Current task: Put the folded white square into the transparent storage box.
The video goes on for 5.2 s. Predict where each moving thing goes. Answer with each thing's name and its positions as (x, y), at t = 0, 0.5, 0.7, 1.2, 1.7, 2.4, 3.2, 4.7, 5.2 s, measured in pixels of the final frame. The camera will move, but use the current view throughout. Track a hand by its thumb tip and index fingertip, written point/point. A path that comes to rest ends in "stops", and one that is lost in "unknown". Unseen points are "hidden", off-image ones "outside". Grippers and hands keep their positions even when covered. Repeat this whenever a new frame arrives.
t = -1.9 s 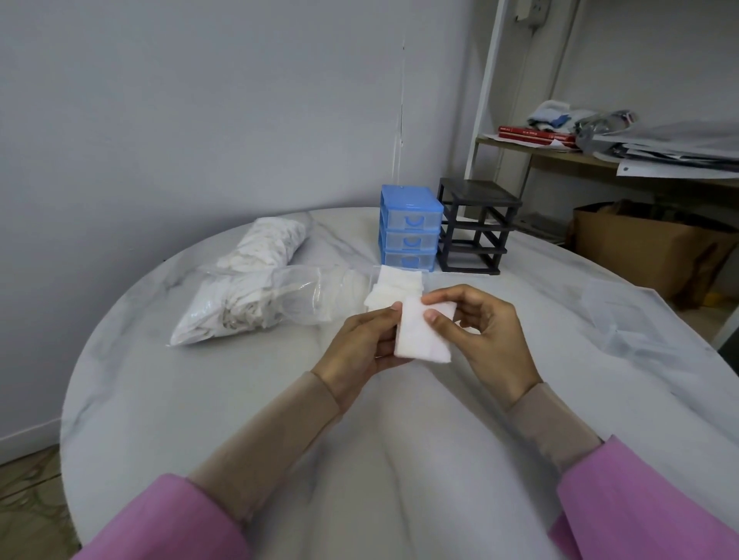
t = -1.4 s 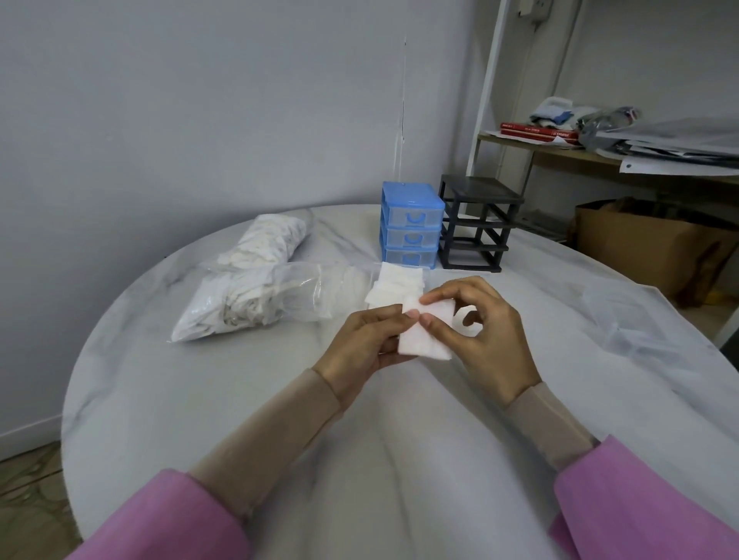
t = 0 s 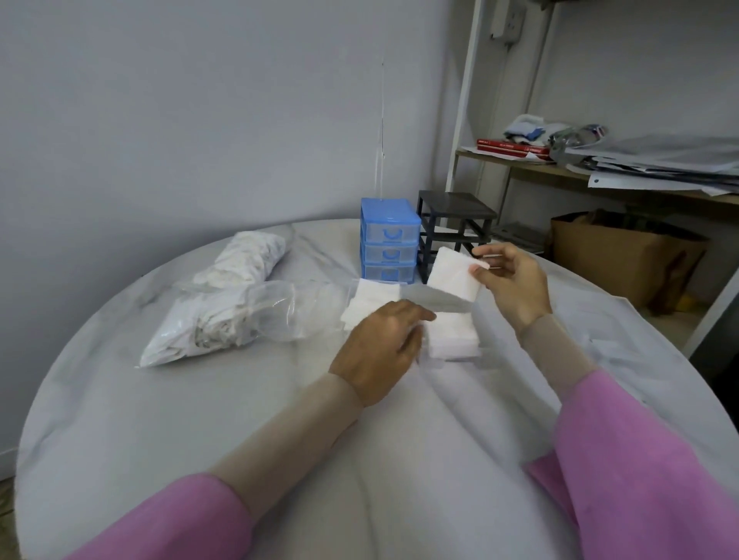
folded white cotton square: (456, 274) (443, 309) (443, 304) (443, 307) hidden hidden hidden hidden hidden
open clear plastic bag of cotton squares: (219, 320) (219, 320) (219, 320) (219, 320) (219, 320) (237, 319) (274, 317) (301, 349) (292, 358)
left hand: (418, 324)/(431, 314) (447, 340)/(457, 323) (446, 340)/(457, 328) (435, 327)/(458, 306) (291, 271)/(317, 261) (221, 348)/(208, 279) (252, 320)/(255, 288) (262, 348)/(279, 289) (260, 356)/(282, 298)
right hand: (472, 265)/(472, 250) (450, 291)/(451, 286) (454, 288)/(458, 284) (459, 290)/(452, 290) (379, 311)/(358, 308) (273, 337)/(266, 295) (300, 330)/(274, 293) unknown

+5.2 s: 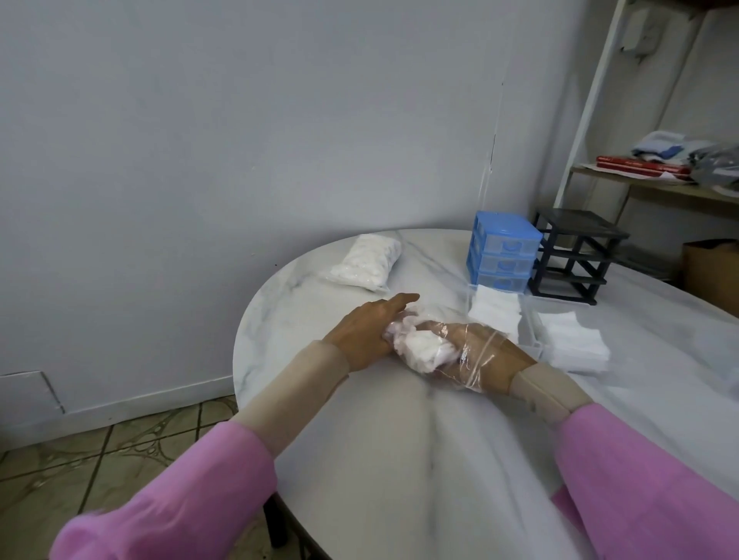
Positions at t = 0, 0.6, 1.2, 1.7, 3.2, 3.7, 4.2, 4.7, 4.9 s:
open clear plastic bag of cotton squares: (425, 345) (427, 346) (421, 332) (417, 333) (364, 311) stops
loose bunch of white cotton squares: (427, 350) (432, 357) (467, 351) (499, 363) (543, 392) (537, 403) stops
thin stack of white cotton squares: hidden hidden hidden hidden hidden (605, 378) (556, 337) (525, 323) (533, 314)
left hand: (393, 341)/(414, 293) (402, 334)/(418, 302) (391, 324)/(423, 276) (391, 333)/(433, 280) (519, 387)/(509, 307) (551, 320)/(562, 316) (538, 315)/(545, 317) (506, 300)/(521, 302) (500, 297)/(516, 299)
right hand: (430, 357)/(414, 333) (425, 383)/(417, 353) (464, 368)/(450, 331) (503, 377)/(473, 335) (565, 371)/(582, 375) (610, 349)/(620, 346) (556, 315)/(566, 314) (532, 327)/(546, 321) (553, 313)/(569, 307)

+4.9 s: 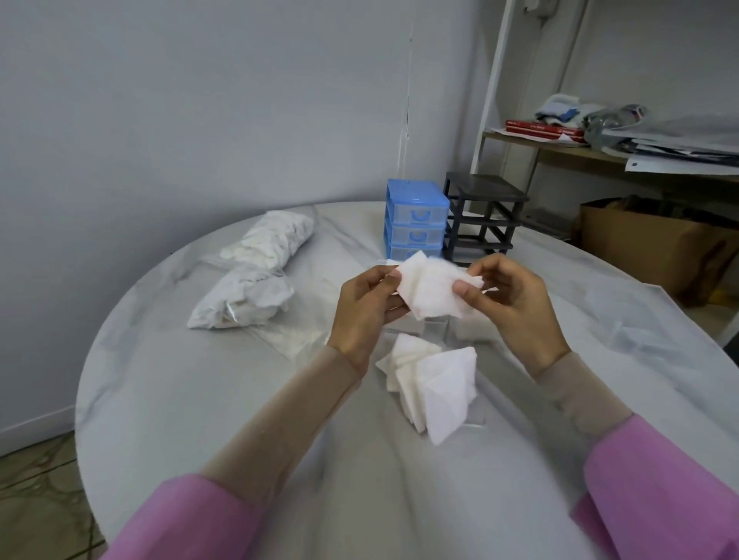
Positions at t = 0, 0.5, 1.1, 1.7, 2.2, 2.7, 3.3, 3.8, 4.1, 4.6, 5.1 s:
thin stack of white cotton squares: (433, 288) (434, 285) (439, 289) (439, 291) (439, 290) (431, 296) (418, 296) (411, 290) (427, 295) (430, 295) (408, 276)
left hand: (399, 272)/(415, 273) (410, 278)/(427, 275) (406, 273)/(427, 272) (420, 276)/(432, 275) (415, 287)/(430, 281) (404, 288)/(411, 289) (423, 305)/(417, 267) (423, 304)/(398, 283) (419, 304)/(421, 274) (407, 278)/(432, 283) (397, 265)/(408, 270)
right hand: (452, 285)/(466, 278) (447, 288)/(466, 293) (449, 289)/(470, 299) (446, 293)/(469, 303) (456, 281)/(471, 294) (488, 275)/(483, 268) (461, 277)/(460, 260) (456, 283)/(457, 267) (439, 300)/(439, 283) (440, 299)/(437, 284) (431, 306)/(434, 301)

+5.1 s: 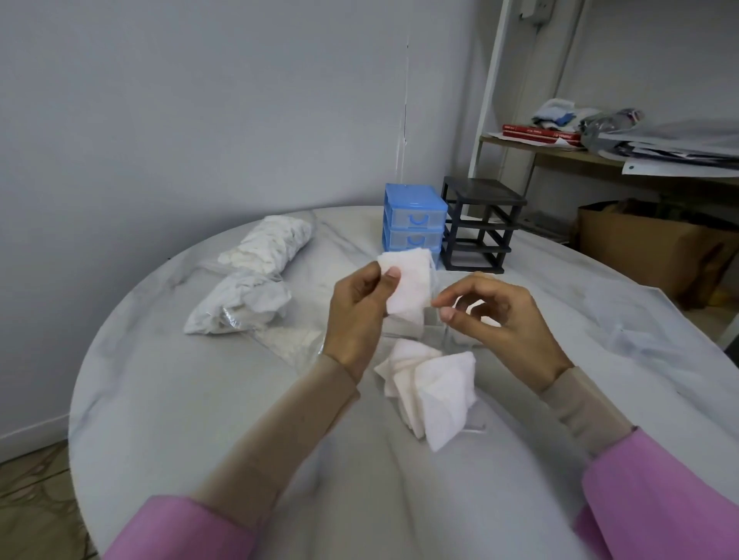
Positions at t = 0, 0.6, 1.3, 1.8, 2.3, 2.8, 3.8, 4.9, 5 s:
thin stack of white cotton squares: (406, 281) (384, 282) (397, 293) (412, 298) (410, 304) (427, 322) (431, 296) (413, 295) (412, 295)
white cotton square: hidden (439, 361) (440, 331) (441, 294) (443, 295) (451, 293) (454, 308) (463, 297) (468, 293)
left hand: (395, 269)/(406, 274) (371, 274)/(361, 254) (381, 289)/(391, 288) (410, 303)/(416, 273) (408, 295)/(405, 274) (430, 295)/(438, 294) (411, 300)/(418, 279) (397, 287)/(389, 268) (392, 289)/(385, 278)
right hand: (429, 311)/(433, 305) (414, 364)/(411, 353) (442, 305)/(452, 308) (449, 301)/(447, 288) (452, 296)/(459, 285) (457, 294)/(469, 286) (449, 299)/(450, 288) (473, 284)/(467, 281) (483, 283)/(475, 281)

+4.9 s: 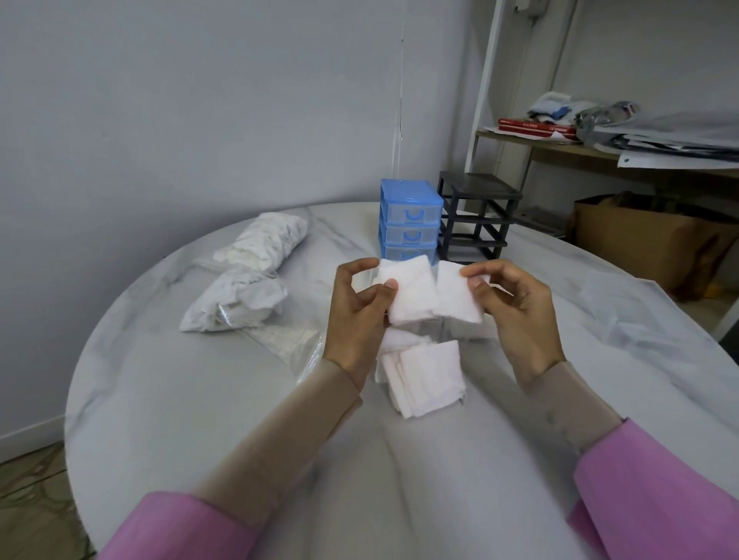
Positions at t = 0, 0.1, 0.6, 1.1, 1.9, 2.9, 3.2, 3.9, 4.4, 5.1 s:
thin stack of white cotton squares: (409, 290) (407, 289) (405, 306) (411, 312) (428, 303) (424, 299) (427, 296) (437, 287) (494, 242) (464, 273)
white cotton square: (458, 291) (464, 287) (461, 287) (462, 283) (433, 304) hidden hidden hidden hidden hidden
left hand: (393, 281)/(385, 263) (388, 284)/(380, 273) (421, 297)/(421, 289) (423, 322)/(426, 285) (403, 290)/(417, 257) (414, 294)/(400, 273) (424, 300)/(435, 291) (422, 304)/(420, 262) (395, 287)/(430, 269) (433, 291)/(412, 264)
right hand: (468, 278)/(463, 275) (479, 277)/(470, 275) (462, 285)/(458, 266) (466, 282)/(461, 260) (430, 305)/(427, 276) (435, 301)/(434, 277) (437, 293)/(447, 264) (440, 298)/(441, 265) (499, 249)/(510, 224) (469, 266)/(462, 251)

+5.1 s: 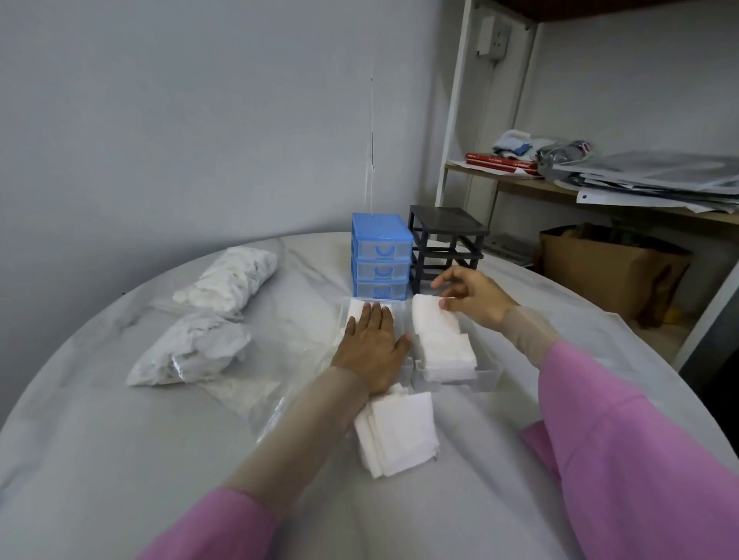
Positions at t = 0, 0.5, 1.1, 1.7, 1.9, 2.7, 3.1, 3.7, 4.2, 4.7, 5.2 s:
loose bunch of white cotton squares: (397, 432) (397, 432) (397, 432) (397, 432) (397, 432) (397, 432) (397, 432) (397, 432) (395, 429) (404, 425) (431, 391)
empty transparent storage box: (595, 343) (595, 343) (595, 343) (595, 343) (595, 343) (564, 341) (492, 336) (492, 336) (489, 353) stops
transparent storage box of cotton squares: (450, 359) (450, 359) (450, 359) (450, 359) (450, 359) (450, 359) (432, 351) (415, 349) stops
left hand: (404, 331)/(383, 302) (408, 328)/(382, 303) (402, 329)/(384, 301) (408, 329)/(400, 295) (444, 346)/(445, 319) (459, 367)/(487, 338) (435, 361)/(465, 333) (401, 329)/(427, 313) (370, 366)/(390, 359) (382, 416)/(393, 398) (403, 392)/(406, 357)
right hand: (440, 303)/(433, 287) (418, 309)/(414, 304) (409, 331)/(411, 309) (449, 311)/(443, 284) (487, 320)/(481, 289) (536, 350)/(523, 311) (473, 345)/(461, 324) (453, 332)/(436, 308) (398, 416)/(391, 398) (414, 408)/(410, 404) (432, 374)/(437, 371)

